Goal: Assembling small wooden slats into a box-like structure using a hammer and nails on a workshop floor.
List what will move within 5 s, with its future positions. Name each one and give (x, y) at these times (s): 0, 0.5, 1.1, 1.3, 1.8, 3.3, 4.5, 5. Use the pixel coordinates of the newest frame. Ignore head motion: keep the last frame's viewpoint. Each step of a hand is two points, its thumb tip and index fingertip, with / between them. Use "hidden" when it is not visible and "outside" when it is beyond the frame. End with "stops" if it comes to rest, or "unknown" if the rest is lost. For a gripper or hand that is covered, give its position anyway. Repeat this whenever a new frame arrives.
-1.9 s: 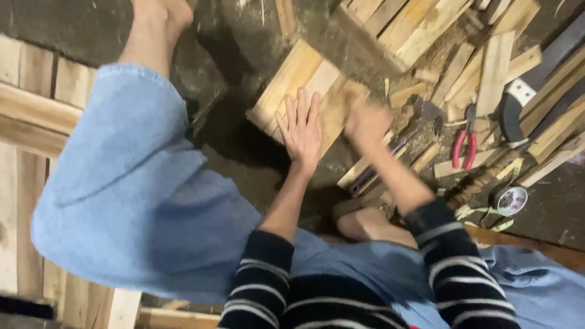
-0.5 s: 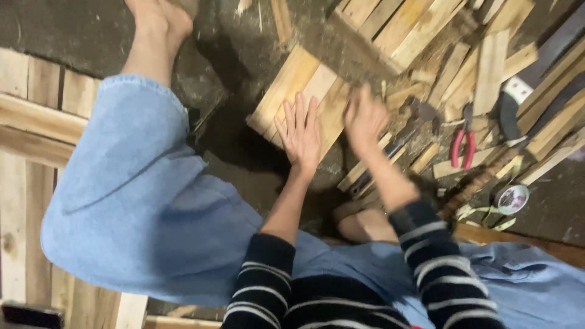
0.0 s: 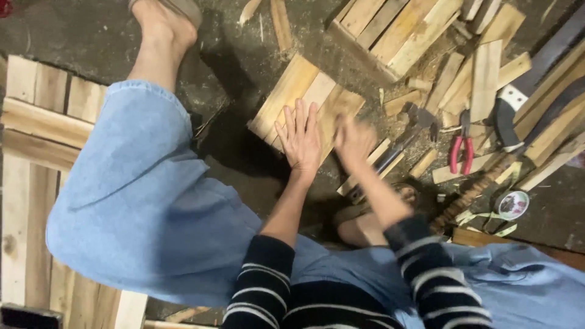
small wooden slat box: (306, 111) (313, 115) (324, 98) (334, 106) (326, 113) (304, 115) (302, 118) (307, 117)
piece of sandpaper: (339, 131) (371, 133) (373, 61) (403, 89) (377, 104) (330, 92) (352, 140) (328, 102)
left hand: (317, 121)/(315, 104) (285, 103)/(265, 85) (307, 135)/(305, 135) (306, 143)/(294, 142) (344, 107)/(347, 85) (318, 108)/(316, 86) (319, 111)/(314, 88) (309, 109)/(304, 90)
right hand: (340, 123)/(343, 122) (370, 120)/(371, 120) (378, 50)/(381, 44) (406, 81)/(423, 66) (383, 83)/(388, 90) (325, 91)/(335, 93) (344, 137)/(351, 137) (324, 103)/(330, 102)

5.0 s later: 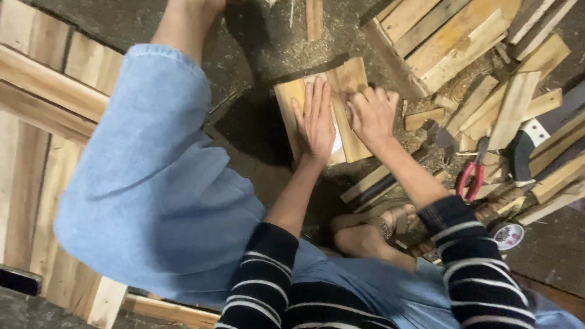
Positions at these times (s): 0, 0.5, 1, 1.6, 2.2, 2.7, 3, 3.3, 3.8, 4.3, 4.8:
small wooden slat box: (324, 113) (322, 113) (321, 113) (323, 111) (323, 110) (324, 111) (320, 111) (317, 102) (319, 107) stops
piece of sandpaper: (350, 101) (348, 155) (342, 105) (352, 148) (348, 148) (366, 130) (362, 125) (359, 126) (347, 63) (346, 75) (347, 60)
left hand: (328, 105)/(328, 84) (323, 101)/(321, 79) (320, 105)/(320, 81) (319, 103)/(324, 80) (321, 104)/(328, 81) (338, 109)/(332, 84) (337, 106)/(331, 84) (344, 115)/(337, 88) (344, 118)/(338, 92) (345, 117)/(335, 91) (334, 116)/(325, 90)
right hand: (346, 102)/(351, 101) (345, 154)/(349, 152) (334, 104)/(343, 105) (346, 145)/(350, 145) (345, 143)/(348, 143) (368, 113)/(365, 118) (361, 120)/(366, 120) (356, 125)/(368, 128) (346, 57)/(354, 61) (348, 67)/(355, 68) (345, 59)/(353, 60)

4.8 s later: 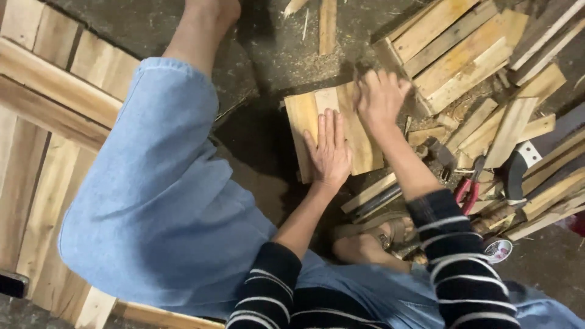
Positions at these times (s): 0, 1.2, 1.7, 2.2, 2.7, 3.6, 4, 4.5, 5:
piece of sandpaper: (361, 84) (349, 129) (357, 155) (351, 115) (371, 169) (372, 117) (376, 100) (380, 118) (382, 115)
left hand: (345, 139)/(340, 114) (343, 140)/(335, 112) (330, 137)/(329, 113) (330, 138)/(329, 114) (353, 138)/(361, 119) (353, 138)/(362, 118) (363, 144)/(358, 118) stops
right hand: (360, 83)/(368, 84) (346, 123)/(353, 126) (357, 147)/(360, 150) (345, 112)/(354, 116) (373, 169)/(381, 173) (375, 109)/(382, 116) (380, 95)/(380, 99) (380, 114)/(382, 121) (378, 110)/(379, 121)

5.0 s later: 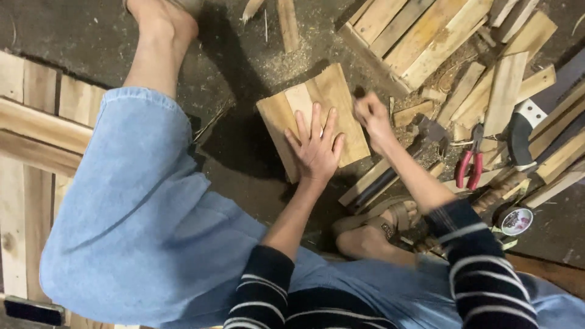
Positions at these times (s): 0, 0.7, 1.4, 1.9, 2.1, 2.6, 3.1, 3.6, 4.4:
piece of sandpaper: (360, 103) (362, 109) (360, 143) (353, 116) (359, 140) (354, 136) (342, 94) (332, 92) (320, 100)
left hand: (344, 134)/(335, 110) (344, 133)/(336, 108) (334, 131)/(330, 107) (335, 132)/(331, 109) (334, 132)/(330, 108) (335, 131)/(330, 106) (335, 131)/(331, 107) (327, 128)/(316, 107) (311, 129)/(307, 108)
right hand: (354, 99)/(358, 109) (357, 107)/(360, 113) (361, 140)/(371, 142) (349, 107)/(359, 112) (356, 135)/(367, 141) (350, 132)/(357, 133) (337, 88)/(347, 92) (334, 88)/(342, 91) (313, 98)/(320, 99)

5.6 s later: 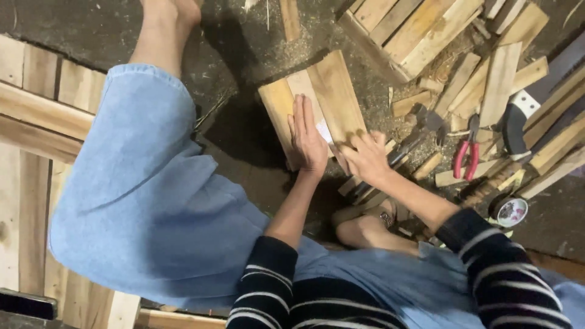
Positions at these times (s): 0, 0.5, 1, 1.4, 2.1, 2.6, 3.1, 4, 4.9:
piece of sandpaper: (342, 155) (351, 109) (346, 102) (346, 107) (333, 60) (336, 85) (329, 93) (335, 100) (389, 100)
left hand: (310, 117)/(308, 96) (339, 123)/(332, 99) (338, 123)/(331, 100) (338, 123)/(331, 99) (338, 120)/(325, 94) (335, 117)/(322, 93) (310, 118)/(307, 96) (309, 117)/(307, 95) (364, 124)/(363, 95)
right hand: (342, 150)/(340, 150) (349, 104)/(358, 105) (345, 93)/(353, 97) (345, 98)/(353, 100) (342, 48)/(346, 54) (336, 81)/(346, 83) (322, 84)/(327, 86) (337, 93)/(343, 97) (397, 93)/(399, 100)

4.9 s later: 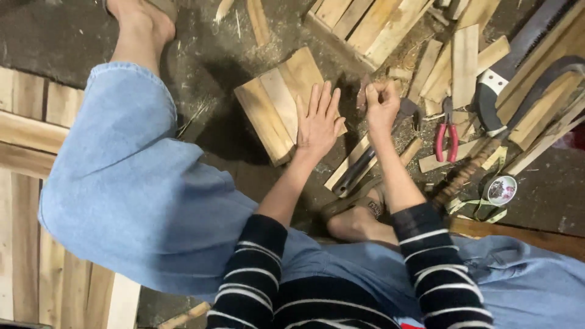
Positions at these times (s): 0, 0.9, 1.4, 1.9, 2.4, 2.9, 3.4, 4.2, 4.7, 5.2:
small wooden slat box: (291, 105) (296, 109) (296, 109) (296, 109) (296, 109) (296, 109) (296, 109) (298, 109) (294, 110) (284, 88)
piece of sandpaper: (364, 92) (371, 92) (359, 83) (372, 83) (412, 97) (389, 91) (381, 95) (350, 117) (362, 79) (333, 68)
left hand: (345, 117)/(339, 90) (307, 75)/(287, 63) (345, 86)/(339, 69) (365, 87)/(356, 100) (392, 122)/(399, 128) (368, 100)/(371, 94) (379, 103)/(367, 68) (282, 74)/(268, 60) (229, 79)/(237, 86) (247, 102)/(246, 103)
right hand: (371, 85)/(373, 90) (368, 80)/(366, 67) (364, 87)/(369, 71) (381, 82)/(396, 68) (451, 66)/(441, 76) (380, 89)/(408, 63) (401, 81)/(410, 58) (359, 111)/(362, 109) (366, 75)/(367, 74) (343, 68)/(348, 67)

